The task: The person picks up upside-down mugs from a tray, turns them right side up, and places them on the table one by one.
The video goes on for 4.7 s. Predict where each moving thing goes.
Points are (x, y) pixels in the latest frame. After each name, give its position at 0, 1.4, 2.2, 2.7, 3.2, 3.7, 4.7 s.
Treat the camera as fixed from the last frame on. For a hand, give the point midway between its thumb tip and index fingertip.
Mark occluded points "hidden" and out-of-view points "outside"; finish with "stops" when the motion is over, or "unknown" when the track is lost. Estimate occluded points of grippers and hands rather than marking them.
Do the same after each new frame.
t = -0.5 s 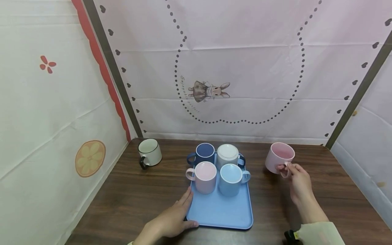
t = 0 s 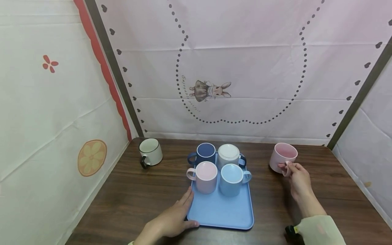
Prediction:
right hand: (278, 163) (276, 163) (283, 166) (278, 168) (264, 175) (255, 176) (241, 172)

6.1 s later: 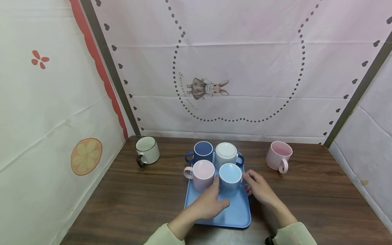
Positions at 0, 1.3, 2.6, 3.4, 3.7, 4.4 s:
light blue mug with white interior: (230, 180) (231, 180) (227, 187) (227, 186) (226, 186) (225, 190)
left hand: (215, 186) (213, 186) (209, 193) (208, 194) (210, 193) (211, 188)
right hand: (235, 175) (238, 179) (236, 187) (237, 188) (237, 188) (236, 192)

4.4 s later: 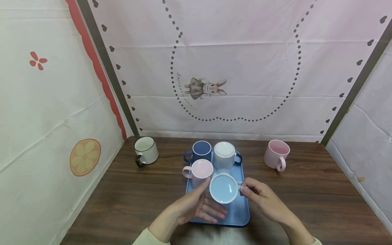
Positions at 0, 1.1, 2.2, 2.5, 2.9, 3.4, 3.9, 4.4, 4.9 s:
left hand: (210, 187) (207, 179) (211, 188) (211, 186) (212, 187) (215, 190) (214, 192) stops
right hand: (234, 190) (229, 196) (240, 179) (240, 178) (238, 179) (237, 184) (236, 185) (234, 187) (233, 191)

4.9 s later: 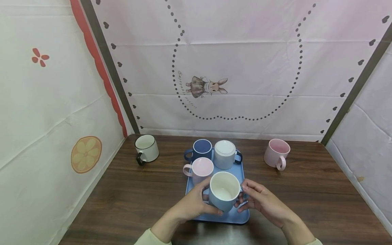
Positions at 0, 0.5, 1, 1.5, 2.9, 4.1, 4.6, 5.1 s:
light blue mug with white interior: (224, 191) (223, 191) (223, 192) (223, 192) (232, 188) (241, 185) (260, 178) (285, 176)
left hand: (215, 193) (215, 193) (216, 194) (216, 194) (184, 194) unknown
right hand: (233, 189) (232, 190) (230, 192) (230, 192) (238, 189) (246, 187) (264, 184) (288, 185)

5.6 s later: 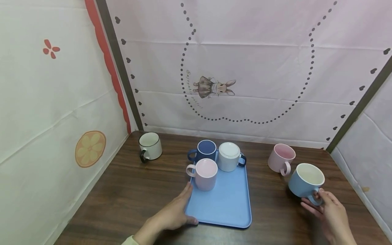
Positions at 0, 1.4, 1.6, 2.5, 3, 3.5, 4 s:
light blue mug with white interior: (306, 181) (305, 170) (305, 168) (305, 164) stops
right hand: (308, 191) (302, 175) (302, 173) (301, 167) (307, 170) (305, 173) (291, 179)

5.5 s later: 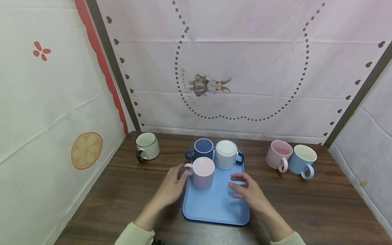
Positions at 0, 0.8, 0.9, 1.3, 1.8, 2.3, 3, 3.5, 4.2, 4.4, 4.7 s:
pale pink mug: (203, 173) (203, 173) (203, 173) (203, 173) (203, 174) (207, 174) (222, 182) (226, 188) stops
left hand: (178, 167) (180, 163) (180, 163) (183, 165) (183, 169) (186, 169) (198, 178) (202, 183) stops
right hand: (222, 177) (203, 170) (202, 169) (201, 169) (201, 168) (207, 167) (221, 178) (222, 185) (218, 187) stops

